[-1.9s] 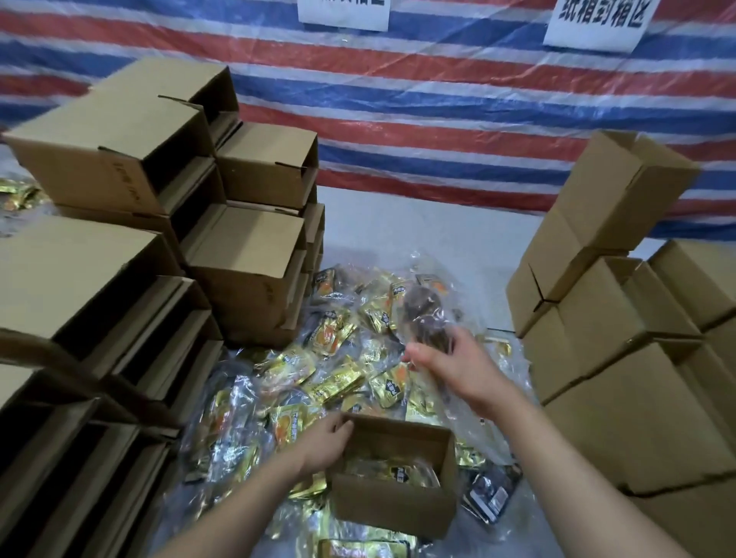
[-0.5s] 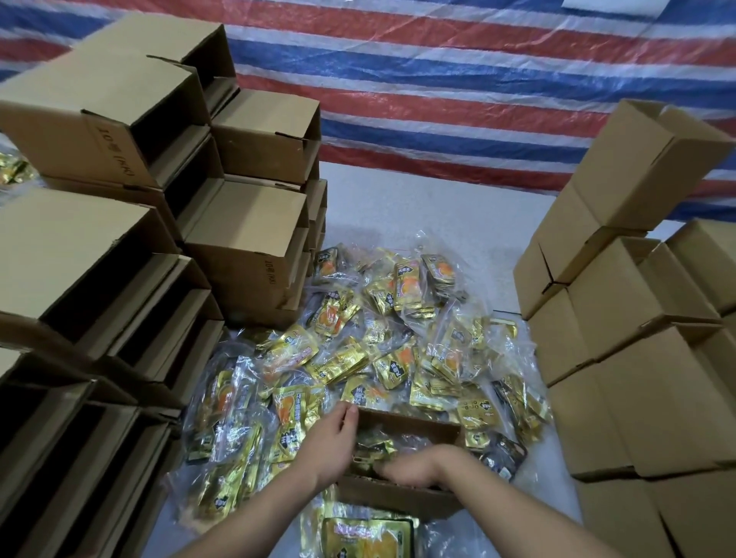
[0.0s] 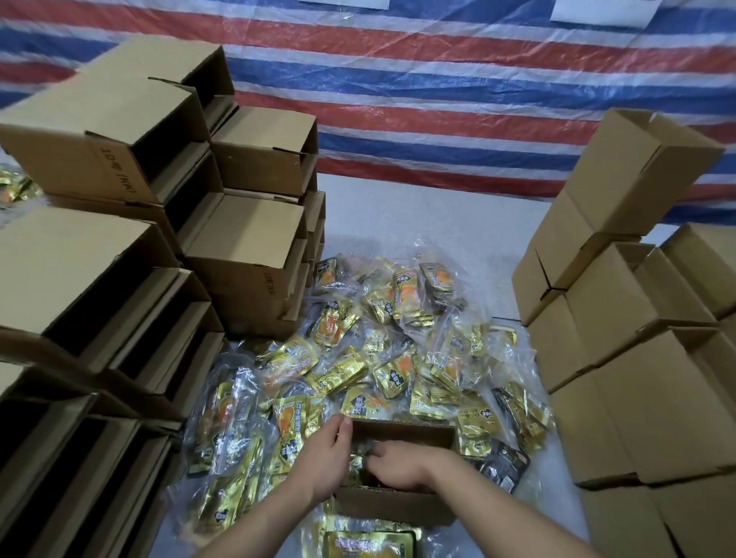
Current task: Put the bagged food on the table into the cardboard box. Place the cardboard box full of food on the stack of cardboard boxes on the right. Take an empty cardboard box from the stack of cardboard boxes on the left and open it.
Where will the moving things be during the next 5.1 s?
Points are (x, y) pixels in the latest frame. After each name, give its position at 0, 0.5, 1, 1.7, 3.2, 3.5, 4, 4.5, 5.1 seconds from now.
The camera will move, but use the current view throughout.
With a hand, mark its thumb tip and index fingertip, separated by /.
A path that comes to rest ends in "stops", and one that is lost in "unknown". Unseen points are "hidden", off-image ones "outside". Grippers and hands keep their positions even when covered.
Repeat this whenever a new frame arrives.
small brown cardboard box: (396, 472) (408, 478) (417, 479) (611, 332) outside outside outside outside (685, 219)
clear bag of gold snack packets: (366, 465) (724, 229) (724, 229) (724, 229) (724, 229) (724, 229) (724, 229) hidden hidden
left hand: (348, 415)/(357, 429) (357, 417)/(365, 432) (363, 413)/(370, 429) (578, 302)/(514, 285) (716, 193)/(673, 204) (711, 194)/(669, 209) (720, 178)/(660, 204) (629, 163)/(599, 184) (369, 245)/(366, 269)
right hand: (364, 457)/(362, 453) (404, 444)/(402, 426) (417, 438)/(412, 437) (581, 315)/(584, 299) outside outside outside outside (428, 244)/(424, 253)

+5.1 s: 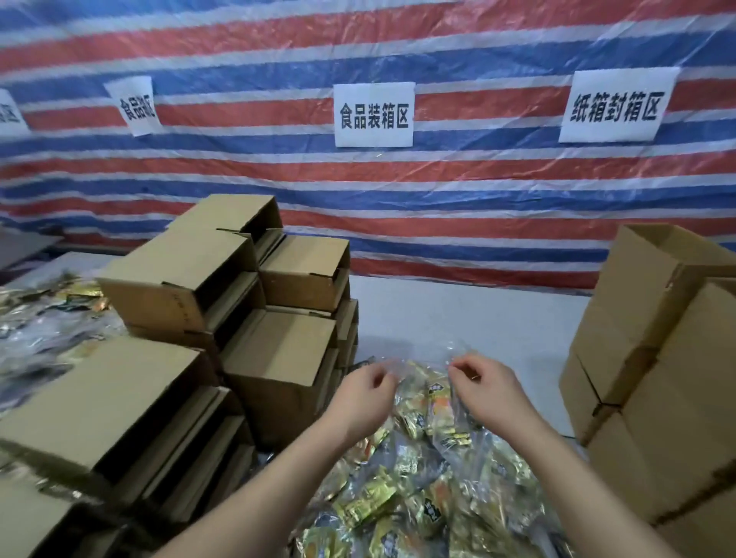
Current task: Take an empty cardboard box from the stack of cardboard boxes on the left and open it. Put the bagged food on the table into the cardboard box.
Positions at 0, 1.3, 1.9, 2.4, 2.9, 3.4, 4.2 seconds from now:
small brown cardboard box: (178, 280) (230, 262) (420, 428) outside outside outside outside
clear bag of gold snack packets: hidden hidden hidden (482, 496) (482, 496) (494, 494) (491, 484)
left hand: (390, 371)/(388, 395) (191, 241)/(204, 230) (374, 364)/(380, 363) outside outside/(404, 556) (494, 461)/(469, 445) (475, 480)/(473, 481)
right hand: (449, 369)/(445, 379) (285, 240)/(306, 195) (444, 379)/(456, 385) outside outside outside (475, 524)/outside

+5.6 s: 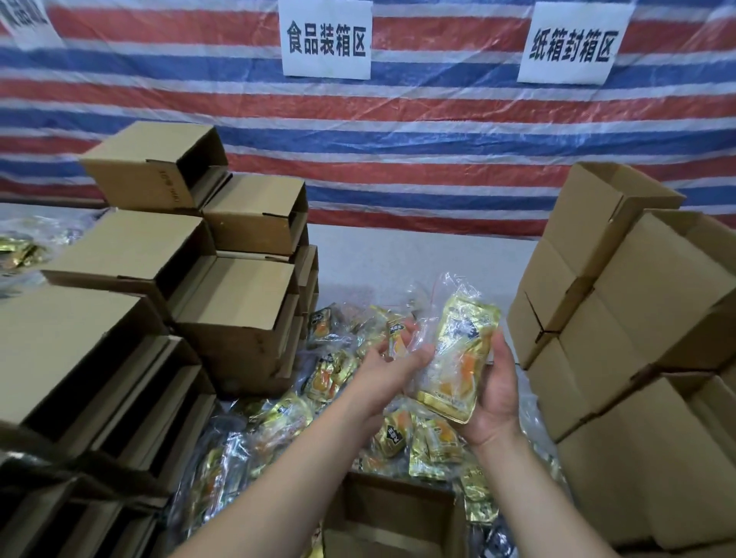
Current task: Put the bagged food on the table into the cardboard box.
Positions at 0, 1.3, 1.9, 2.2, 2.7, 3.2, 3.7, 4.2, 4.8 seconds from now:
small brown cardboard box: (393, 520) (395, 544) (395, 551) (392, 553) (390, 552) (393, 549) (390, 510) stops
clear bag of gold snack packets: (458, 354) (374, 537) (371, 548) (363, 544) (367, 544) (386, 536) stops
clear bag of gold snack packets: (335, 430) (335, 430) (335, 430) (335, 430) (335, 430) (335, 430) (346, 422) (347, 423) (377, 346)
left hand: (434, 339)/(393, 334) (354, 475)/(363, 483) (352, 483)/(361, 490) (348, 485)/(359, 491) (345, 486)/(355, 493) (344, 478)/(354, 494) (350, 432)/(347, 404) (352, 434)/(343, 406) (397, 327)/(368, 307)
right hand: (474, 324)/(422, 316) outside/(371, 519) (366, 553)/outside (361, 521)/(375, 555) (363, 518)/(377, 547) (396, 465)/(411, 495) (407, 447)/(416, 477) (426, 441)/(431, 475) (425, 321)/(399, 318)

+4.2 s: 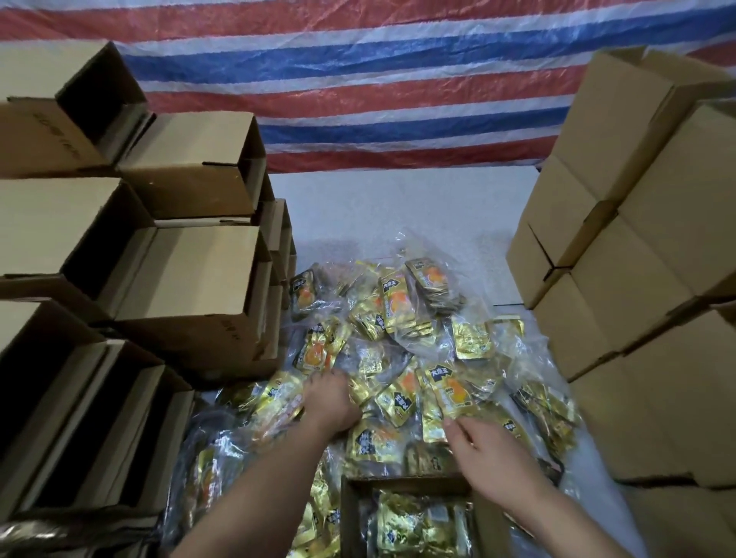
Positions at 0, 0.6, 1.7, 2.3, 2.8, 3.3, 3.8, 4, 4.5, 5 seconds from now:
small brown cardboard box: (420, 520) (420, 520) outside (419, 555) outside (421, 554) (427, 554) (426, 555) (431, 552) (447, 550)
clear bag of gold snack packets: (348, 394) (378, 323) (405, 438) (389, 517) (388, 523) (391, 520) (401, 521) (413, 518) stops
left hand: (356, 407)/(342, 378) (405, 300)/(360, 273) (363, 463)/(366, 458) (361, 461)/(372, 484) (365, 461)/(371, 492) (363, 464)/(372, 488) (364, 461)/(375, 478) (365, 461)/(375, 480) (368, 462)/(378, 479) (382, 472)/(359, 434)
right hand: (444, 416)/(454, 450) (442, 286)/(401, 282) (401, 486)/(387, 449) outside/(382, 490) (401, 545)/(397, 540) (397, 531)/(417, 551) (398, 500)/(398, 520) (409, 469)/(396, 445) (424, 476)/(427, 468) (433, 474)/(431, 472)

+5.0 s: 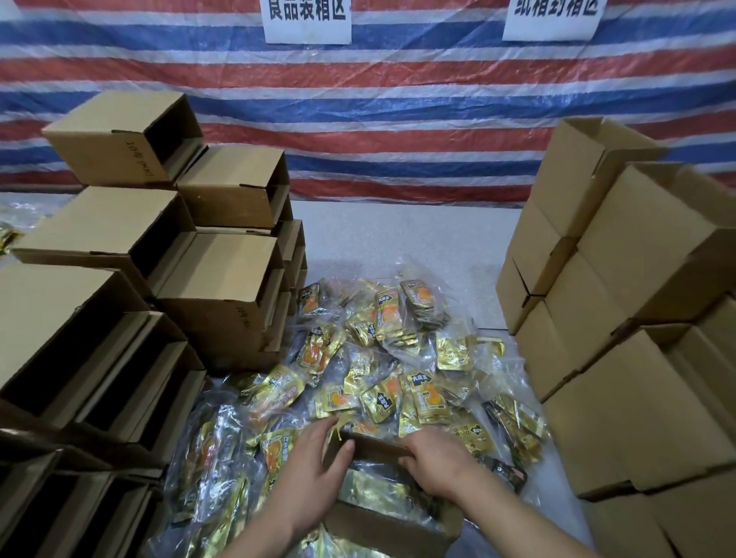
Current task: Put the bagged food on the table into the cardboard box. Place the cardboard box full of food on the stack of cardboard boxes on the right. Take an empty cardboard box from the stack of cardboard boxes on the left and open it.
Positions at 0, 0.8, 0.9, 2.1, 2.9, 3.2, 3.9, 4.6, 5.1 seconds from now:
small brown cardboard box: (393, 495) (411, 435) (415, 429) outside outside outside outside outside outside
left hand: (352, 437)/(338, 409) (395, 415)/(372, 392) (391, 410)/(376, 385) (723, 291)/outside outside outside outside (735, 260)/(668, 252) (454, 178)/(467, 186)
right hand: (399, 454)/(398, 455) (436, 422)/(434, 426) (440, 419)/(434, 427) outside outside outside outside outside (506, 158)/(502, 150)

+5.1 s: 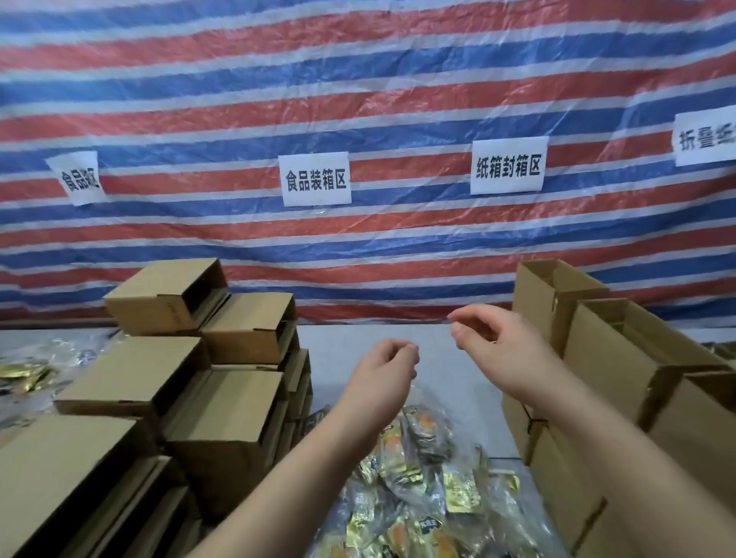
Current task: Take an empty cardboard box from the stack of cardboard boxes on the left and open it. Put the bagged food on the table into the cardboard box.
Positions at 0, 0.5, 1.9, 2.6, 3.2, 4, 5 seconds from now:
small brown cardboard box: (168, 296) (168, 296) (168, 296) (175, 300) (251, 264) (412, 534) outside
left hand: (410, 342)/(422, 346) (327, 366)/(339, 374) (223, 335)/(220, 325) (187, 303)/(170, 277) (194, 228)/(205, 230) (352, 458)/(363, 471) outside
right hand: (450, 324)/(445, 318) (369, 336)/(363, 334) (272, 348)/(273, 332) (216, 293)/(225, 265) (259, 234)/(262, 200) (430, 480)/(440, 486) outside

